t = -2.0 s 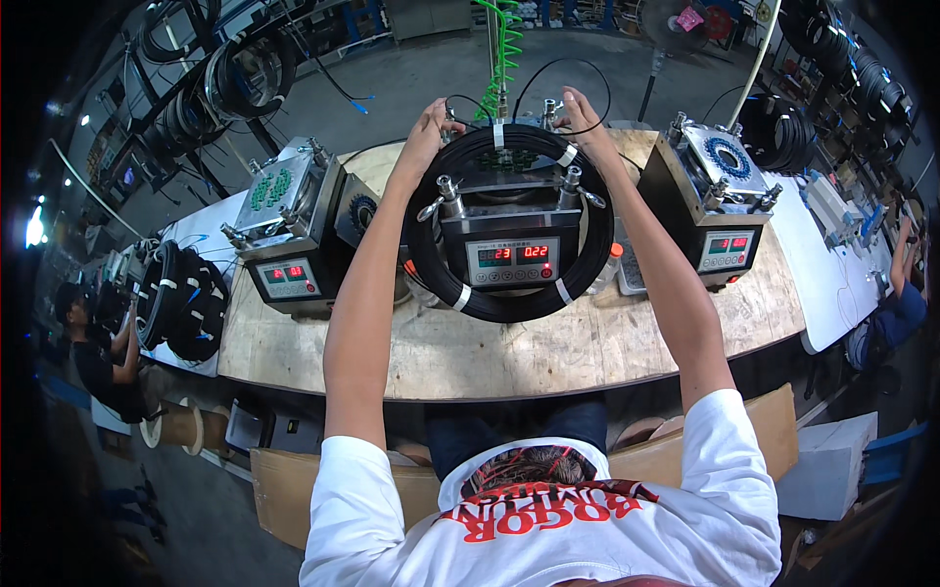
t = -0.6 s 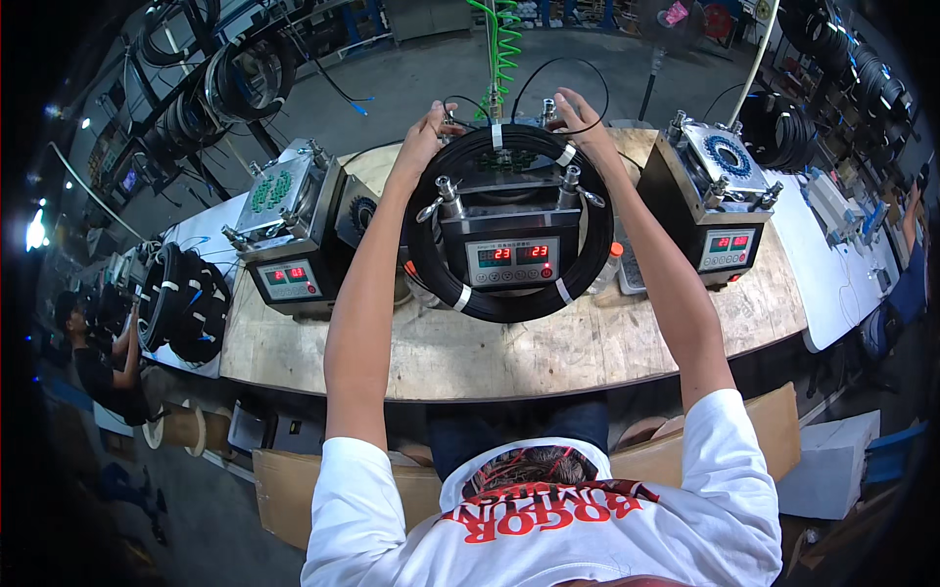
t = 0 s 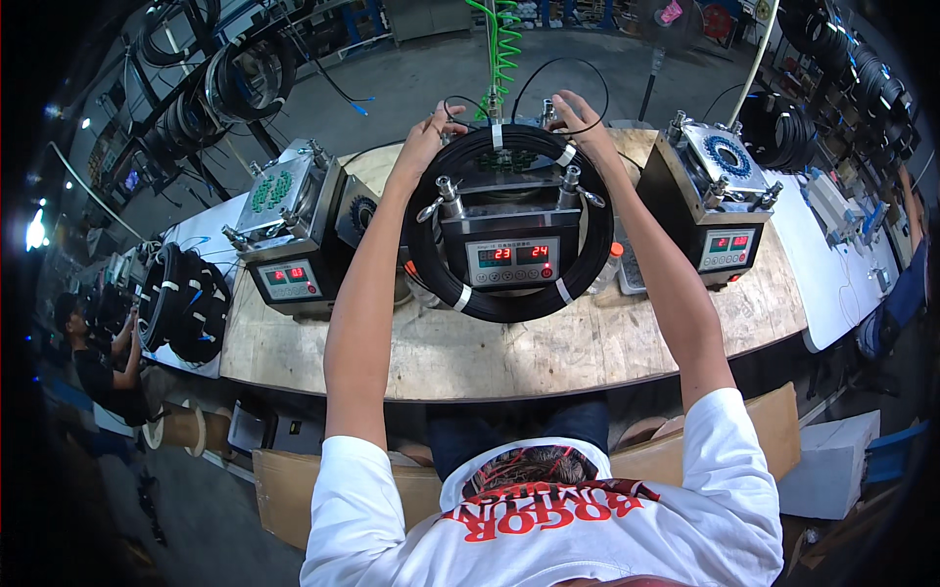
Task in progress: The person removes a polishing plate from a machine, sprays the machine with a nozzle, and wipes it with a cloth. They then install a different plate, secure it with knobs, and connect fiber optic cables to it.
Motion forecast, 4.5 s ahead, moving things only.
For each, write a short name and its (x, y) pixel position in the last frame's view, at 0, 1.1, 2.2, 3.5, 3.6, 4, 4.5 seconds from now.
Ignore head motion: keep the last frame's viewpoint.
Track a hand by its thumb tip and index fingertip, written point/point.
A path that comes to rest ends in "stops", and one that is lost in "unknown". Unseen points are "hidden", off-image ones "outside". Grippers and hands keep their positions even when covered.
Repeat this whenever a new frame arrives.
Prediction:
left hand: (441, 103)/(464, 112) (442, 102)/(459, 111) (437, 100)/(455, 113) (437, 100)/(459, 113) (435, 99)/(456, 113) (429, 97)/(452, 112) (418, 95)/(453, 115)

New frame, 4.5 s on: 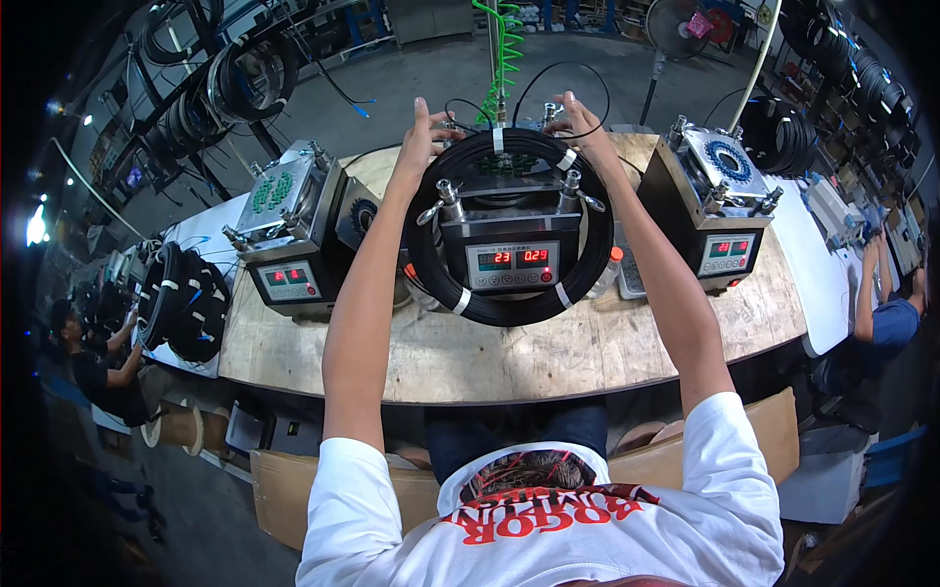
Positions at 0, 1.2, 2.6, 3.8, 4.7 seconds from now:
left hand: (421, 97)/(455, 118) (427, 95)/(460, 113) (440, 101)/(461, 119) (447, 124)/(459, 126) (447, 124)/(458, 125)
right hand: (571, 95)/(556, 102) (572, 96)/(555, 106) (573, 108)/(566, 109) (553, 105)/(555, 119) (540, 108)/(549, 86)

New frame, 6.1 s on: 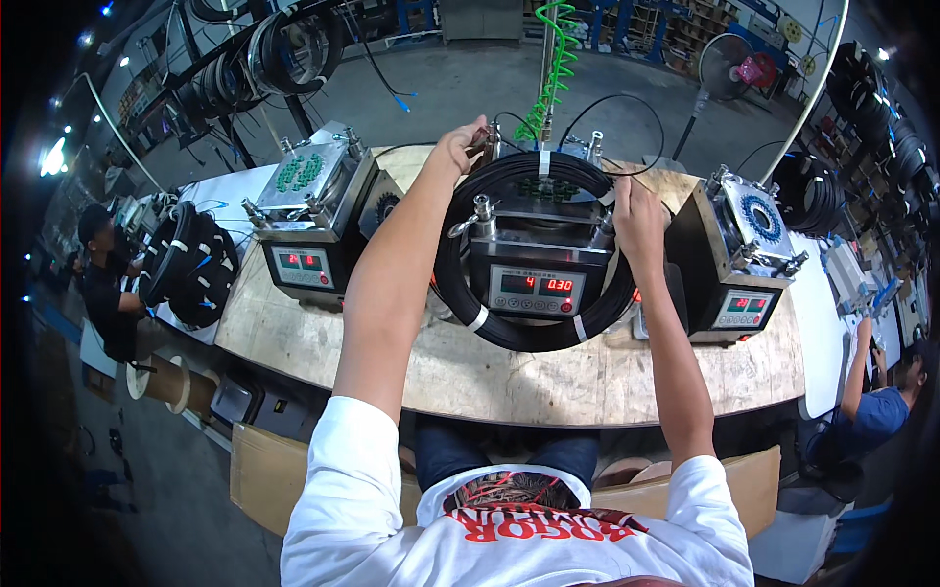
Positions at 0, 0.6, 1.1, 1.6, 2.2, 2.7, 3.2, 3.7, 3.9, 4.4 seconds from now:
left hand: (483, 115)/(484, 129) (486, 112)/(497, 118) (468, 93)/(483, 105) (468, 228)/(467, 212) (482, 220)/(470, 223) (508, 235)/(480, 191) (511, 238)/(465, 166) (513, 240)/(468, 166) (508, 243)/(462, 169) (507, 240)/(462, 172)
right hand: (620, 178)/(617, 193) (622, 180)/(621, 182) (631, 182)/(618, 178) (642, 206)/(648, 198) (627, 225)/(634, 233) (630, 226)/(636, 231) (620, 242)/(636, 229) (589, 235)/(606, 237) (568, 179)/(587, 170) (562, 149)/(547, 136)

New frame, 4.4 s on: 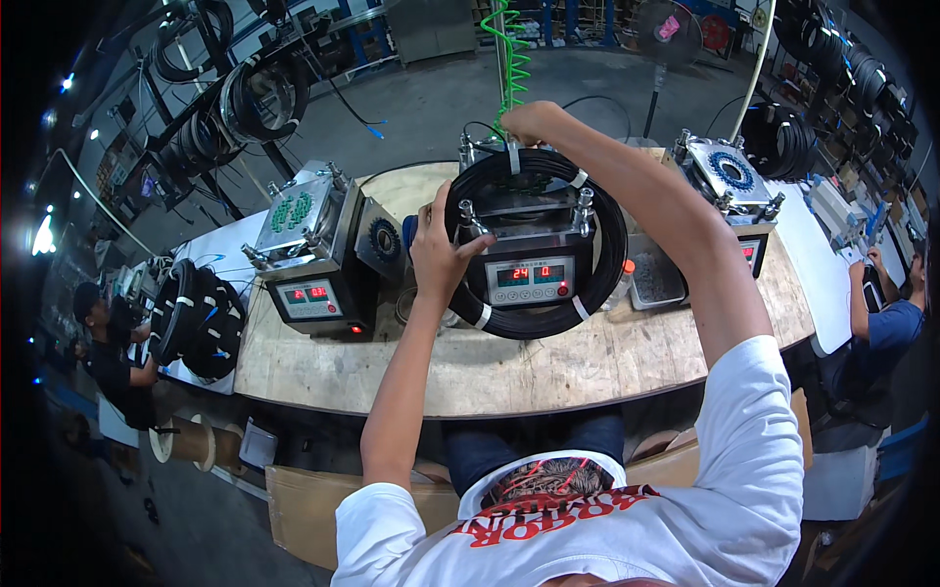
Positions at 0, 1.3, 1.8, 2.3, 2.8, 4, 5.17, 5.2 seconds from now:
coiled black fiber optic cable: (529, 244) (518, 244) (523, 244) (524, 246) (524, 247) (523, 247) (533, 410) (533, 409)
left hand: (497, 238)/(445, 183) (491, 148)/(505, 147) (491, 124)/(485, 123) (450, 204)/(463, 187) (462, 188)/(477, 172) (457, 232)/(454, 173) (475, 391)/(472, 353) (476, 389)/(471, 353)
right hand: (534, 147)/(518, 138) (544, 121)/(555, 116) (547, 125)/(556, 114) (658, 154)/(651, 143) (650, 197)/(632, 183) (597, 214)/(596, 162) (583, 367)/(586, 342) (583, 364)/(586, 340)

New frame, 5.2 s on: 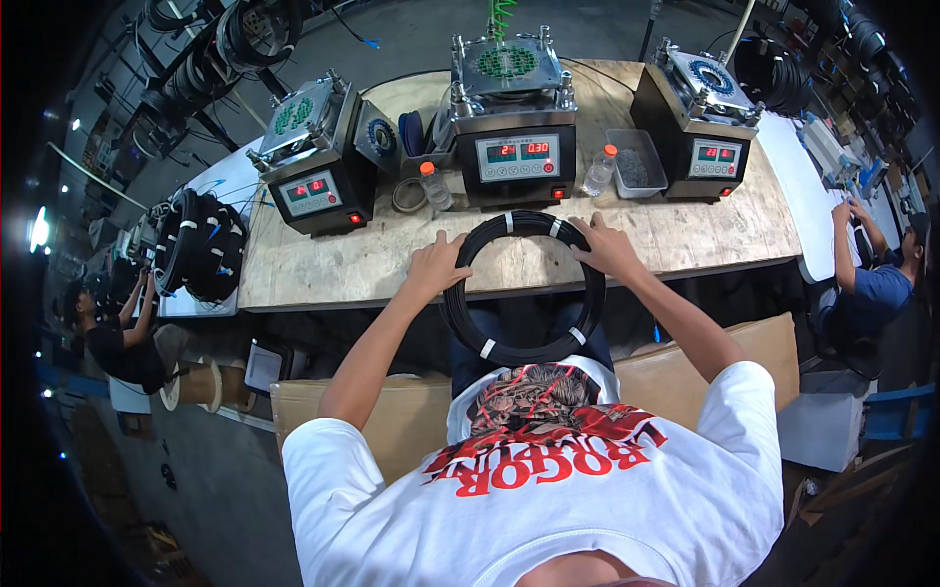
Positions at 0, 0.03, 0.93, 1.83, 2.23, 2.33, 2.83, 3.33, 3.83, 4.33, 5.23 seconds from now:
square metal fixture plate with green sockets: (507, 63) (507, 63) (507, 63) (473, 25) (447, 28) (448, 26) (446, 19) (462, 8) (455, 17) (441, 28) (447, 26)
metal spray nozzle on green hose: (492, 26) (492, 26) (492, 26) (492, 26) (492, 26) (492, 26) (492, 26) (507, 18) outside outside outside
left hand: (469, 272)/(465, 235) (470, 270)/(465, 235) (450, 95)/(446, 107) (460, 68)/(448, 72) (444, 63)/(427, 82) (439, 56)/(427, 68) (442, 65)/(423, 43) (457, 64)/(442, 35) (444, 67)/(430, 47) (447, 64)/(434, 48) (449, 62)/(438, 49)
right hand: (572, 248)/(574, 226) (572, 245)/(575, 224) (583, 81)/(585, 86) (506, 11)/(502, 15) (534, 36)/(533, 35) (532, 35)/(530, 35) (498, 4)/(504, 5) (489, 20)/(500, 22) outside outside outside/(552, 16)

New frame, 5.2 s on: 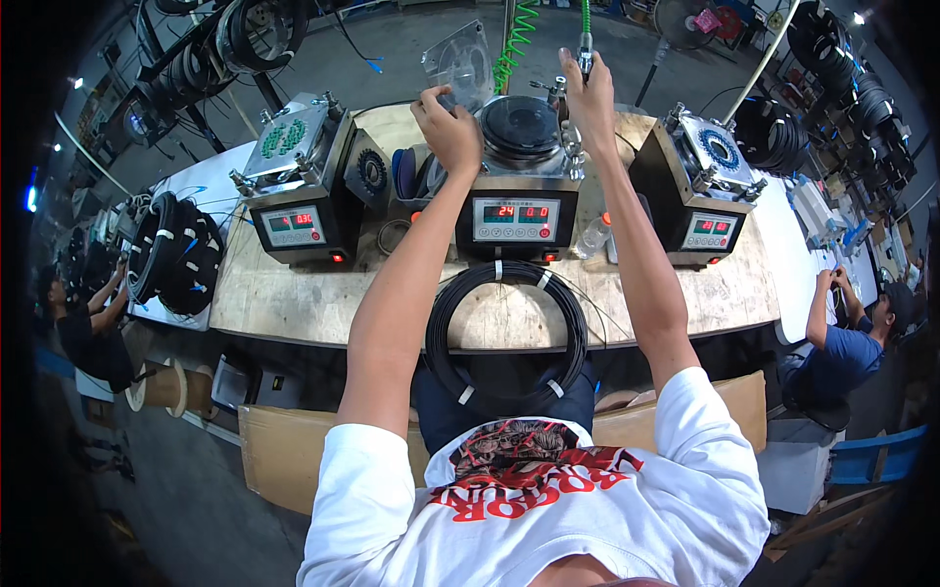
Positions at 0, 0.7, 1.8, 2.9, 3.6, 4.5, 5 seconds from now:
metal spray nozzle on green hose: (577, 84) (563, 94) (542, 54) (630, 104) (628, 108) (555, 113) (589, 102)
round black polishing disc: (520, 123) (520, 123) (520, 123) (532, 133) (531, 137) (476, 76) (489, 81)
left hand: (455, 109)/(445, 93) (452, 111)/(442, 91) (454, 111)/(441, 93) (534, 150)/(529, 127) (537, 152)/(562, 121) (461, 94)/(467, 67) (472, 99)/(475, 72)
right hand: (561, 54)/(573, 74) (564, 56)/(565, 72) (570, 27)/(560, 36) (617, 57)/(607, 64) (611, 61)/(603, 68) (558, 63)/(554, 81) (591, 63)/(589, 82)

